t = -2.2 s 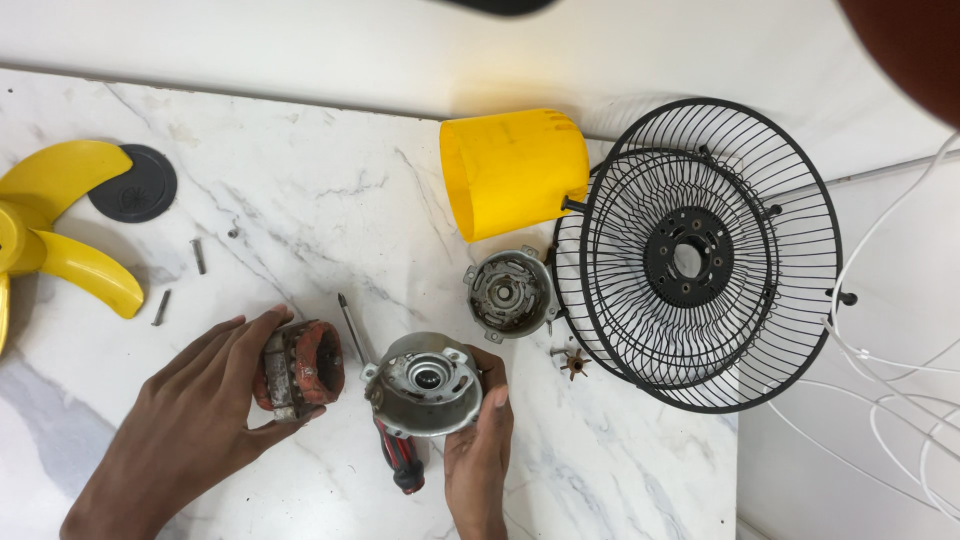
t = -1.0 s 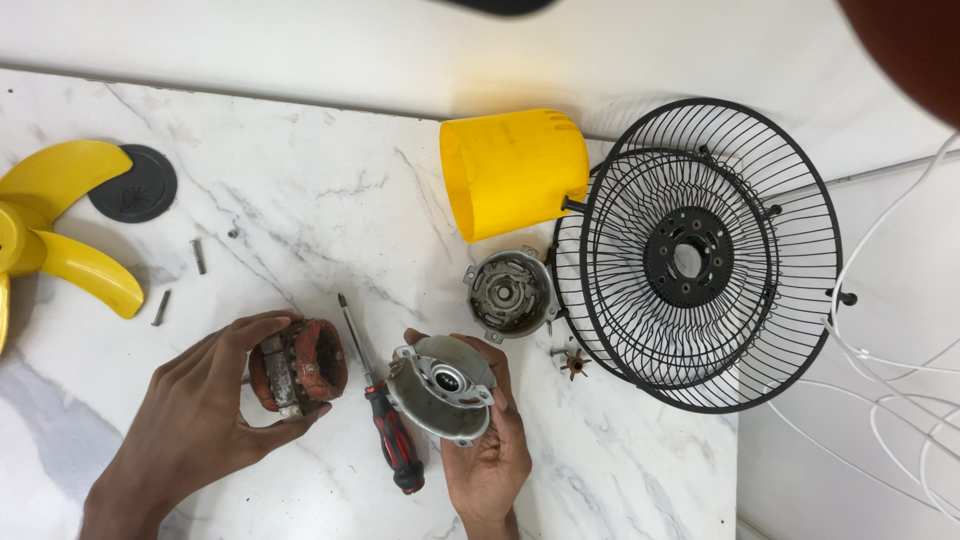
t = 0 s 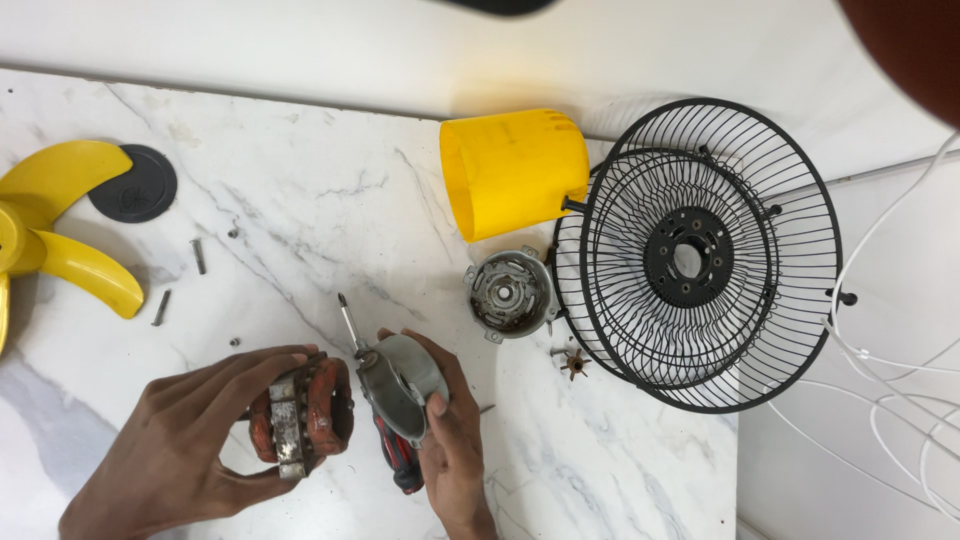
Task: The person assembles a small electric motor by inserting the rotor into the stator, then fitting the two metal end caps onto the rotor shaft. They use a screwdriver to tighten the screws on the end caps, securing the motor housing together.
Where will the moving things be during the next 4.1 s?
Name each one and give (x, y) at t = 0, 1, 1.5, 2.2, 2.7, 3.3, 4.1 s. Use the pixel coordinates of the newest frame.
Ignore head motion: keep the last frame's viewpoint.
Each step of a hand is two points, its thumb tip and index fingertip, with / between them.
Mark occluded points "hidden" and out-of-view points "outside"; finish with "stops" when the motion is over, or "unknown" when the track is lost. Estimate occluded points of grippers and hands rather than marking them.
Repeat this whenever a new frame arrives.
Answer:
copper-wound motor stator with rotor shaft: (302, 415) (336, 417) (343, 416) stops
gray metal rear motor end cap: (402, 387) (378, 384) (375, 386) (374, 384) (372, 383) (372, 388) (378, 389)
left hand: (296, 463)/(288, 351) (336, 450)/(322, 363) (344, 432)/(330, 366) (340, 430)/(326, 367) (341, 433)/(324, 365) (347, 440)/(326, 368) (354, 436)/(335, 366)
right hand: (440, 393)/(409, 335) (383, 406)/(383, 339) (373, 416)/(384, 340) (374, 423)/(384, 336) (368, 412)/(381, 337) (363, 422)/(382, 340) (355, 442)/(395, 338)

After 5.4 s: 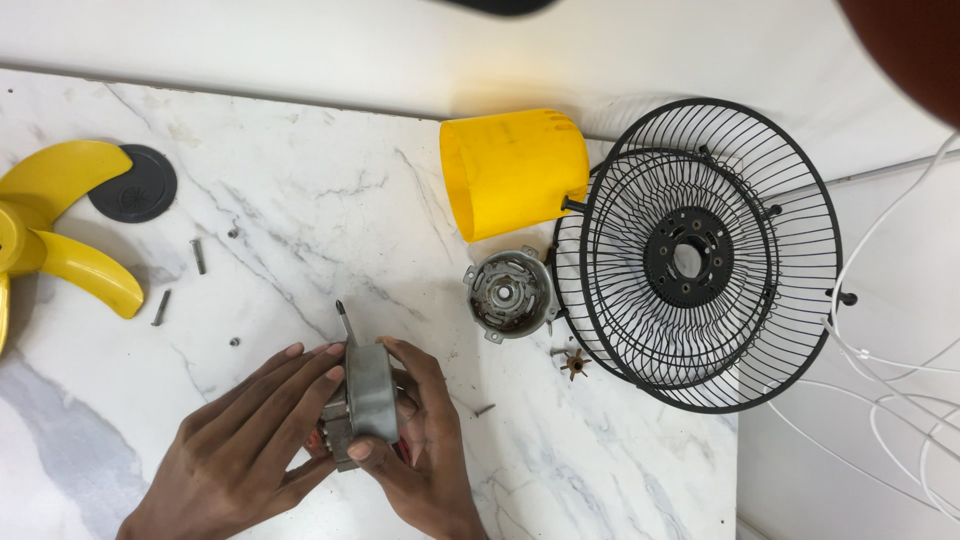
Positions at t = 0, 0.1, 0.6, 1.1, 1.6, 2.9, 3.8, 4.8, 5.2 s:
left hand: (343, 448)/(325, 363) (345, 450)/(327, 365) (346, 452)/(327, 369) (348, 443)/(328, 371) (345, 445)/(328, 367) (347, 443)/(329, 371) (358, 443)/(331, 371) (342, 438)/(330, 385) (327, 443)/(320, 395)
right hand: (351, 443)/(391, 343) (351, 444)/(392, 344) (354, 445)/(390, 346) (341, 437)/(391, 340) (342, 441)/(390, 340) (348, 447)/(393, 341) (346, 446)/(395, 341) (375, 438)/(404, 345) (335, 469)/(397, 360)

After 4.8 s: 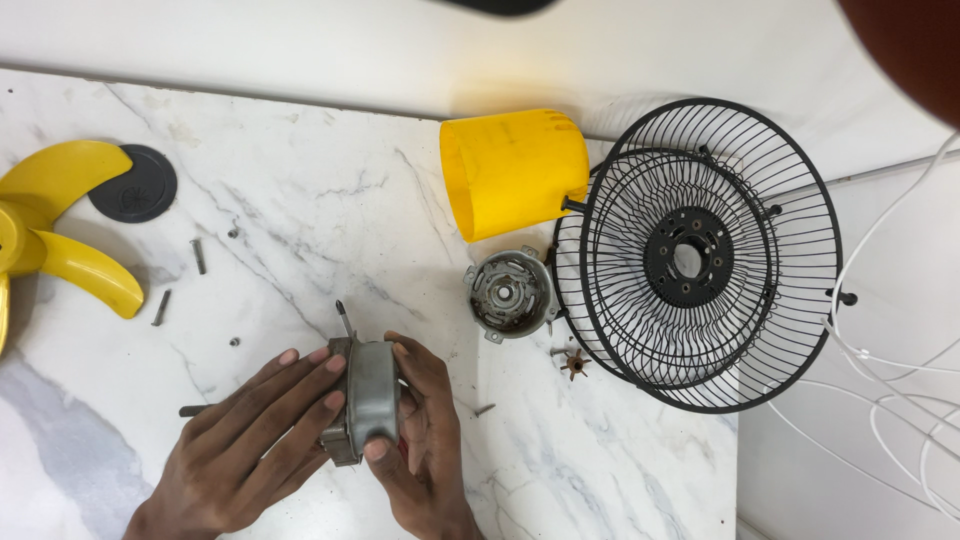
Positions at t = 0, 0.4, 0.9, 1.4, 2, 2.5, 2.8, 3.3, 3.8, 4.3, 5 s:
copper-wound motor stator with rotor shaft: (339, 409) (323, 403) (323, 401) (324, 397) (327, 395) (348, 400) (353, 395) (363, 383) (378, 385) (376, 387) (368, 390)
gray metal rear motor end cap: (374, 396) (359, 406) (359, 403) (360, 400) (363, 395) (382, 391) (389, 377) (399, 364) (417, 350) (409, 348) (381, 344)
left hand: (341, 437)/(329, 384) (327, 442)/(319, 394) (317, 434)/(315, 398) (328, 427)/(319, 387) (333, 431)/(313, 392) (330, 438)/(346, 392) (366, 444)/(362, 394) (358, 425)/(372, 374) (303, 359)/(321, 327) (339, 381)/(352, 330) (337, 389)/(344, 346)
right hand: (374, 436)/(403, 344) (334, 468)/(396, 359) (329, 464)/(394, 363) (334, 459)/(387, 363) (336, 460)/(391, 357) (329, 471)/(395, 343) (355, 438)/(393, 342) (371, 409)/(393, 340) (419, 393)/(406, 342) (422, 386)/(406, 345) (393, 403)/(393, 346)

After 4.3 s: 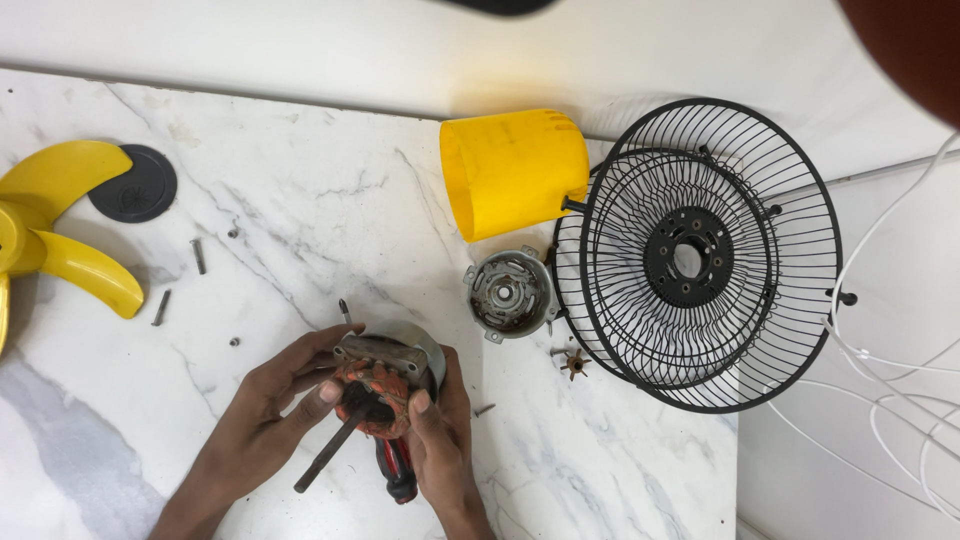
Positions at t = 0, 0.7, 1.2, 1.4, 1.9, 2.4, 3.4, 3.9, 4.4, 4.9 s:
copper-wound motor stator with rotor shaft: (377, 388) (368, 392) (375, 395) (372, 392) (397, 370) (363, 382) (408, 370) (350, 377) (343, 373) (348, 379)
gray metal rear motor end cap: (410, 349) (382, 346) (387, 344) (393, 344) (432, 342) (404, 358) (455, 359) (406, 384) (360, 431) (374, 430)
left hand: (339, 383)/(352, 332) (338, 391)/(344, 347) (344, 406)/(353, 342) (337, 404)/(347, 331) (381, 437)/(365, 389) (346, 408)/(322, 382) (325, 414)/(315, 388) (324, 380)/(333, 354) (316, 371)/(331, 348) (308, 374)/(321, 350)
right hand: (422, 388)/(407, 347) (394, 406)/(393, 347) (406, 408)/(398, 345) (387, 421)/(407, 341) (399, 406)/(437, 347) (430, 398)/(422, 351) (383, 410)/(468, 358) (367, 418)/(410, 410) (396, 448)/(389, 445) (353, 445)/(412, 407)

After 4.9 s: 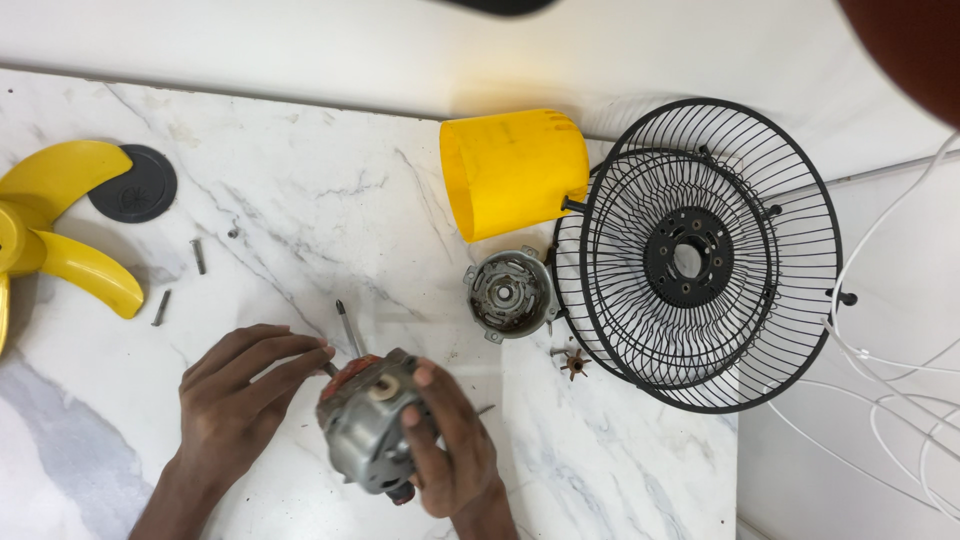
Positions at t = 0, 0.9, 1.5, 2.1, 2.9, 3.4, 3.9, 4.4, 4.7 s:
copper-wound motor stator with rotor shaft: (351, 378) (439, 370) (421, 355) (435, 345) (423, 344) (392, 340) (383, 363) (350, 372) (349, 365)
gray metal rear motor end cap: (377, 429) (472, 344) (466, 347) (474, 341) (466, 341) (442, 345) (433, 368) (396, 347) (385, 340)
left hand: (311, 372)/(323, 348) (396, 448)/(344, 326) (424, 422)/(400, 296) (459, 410)/(407, 283) (453, 394)/(407, 294) (428, 397)/(397, 282) (415, 427)/(376, 303) (385, 417)/(321, 315) (395, 414)/(317, 308)
right hand: (356, 443)/(414, 405) (445, 413)/(460, 349) (401, 388)/(437, 322) (423, 372)/(447, 324) (412, 378)/(441, 327) (447, 370)/(446, 342) (446, 381)/(440, 362) (426, 376)/(431, 338) (365, 419)/(409, 332)

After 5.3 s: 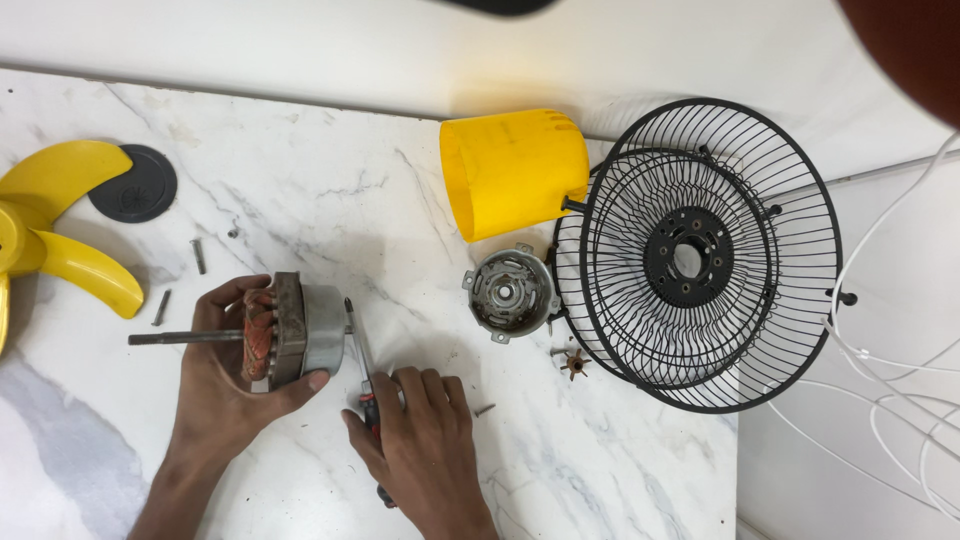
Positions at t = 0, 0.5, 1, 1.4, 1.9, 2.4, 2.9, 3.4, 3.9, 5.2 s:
copper-wound motor stator with rotor shaft: (273, 332) (274, 337) (294, 349) (323, 347) (333, 344) (327, 341) (340, 345) (364, 357) (360, 360) (357, 389)
gray metal rear motor end cap: (322, 330) (327, 317) (330, 330) (276, 357) (284, 354) (276, 353) (294, 345) (322, 342) (320, 348) (328, 392)
gray metal front motor end cap: (510, 293) (510, 293) (513, 297) (489, 347) (474, 344) (480, 343) (475, 357) (446, 365) (414, 364) (400, 390)
red and black screwdriver: (370, 411) (392, 419) stops
left hand: (325, 378)/(262, 283) (326, 376)/(238, 283) (329, 392)/(255, 293) (336, 382)/(271, 316) (338, 381)/(278, 318) (328, 387)/(280, 316) (336, 383)/(297, 320) (348, 387)/(332, 347) (351, 393)/(335, 349) (364, 439)/(328, 415)
right hand: (352, 422)/(383, 388) (448, 364)/(461, 339) (507, 358)/(508, 333) (513, 368)/(511, 339) (476, 354)/(491, 313) (442, 358)/(522, 309) (507, 376)/(485, 323) (455, 385)/(453, 312) (407, 402)/(464, 312) (383, 448)/(444, 322)

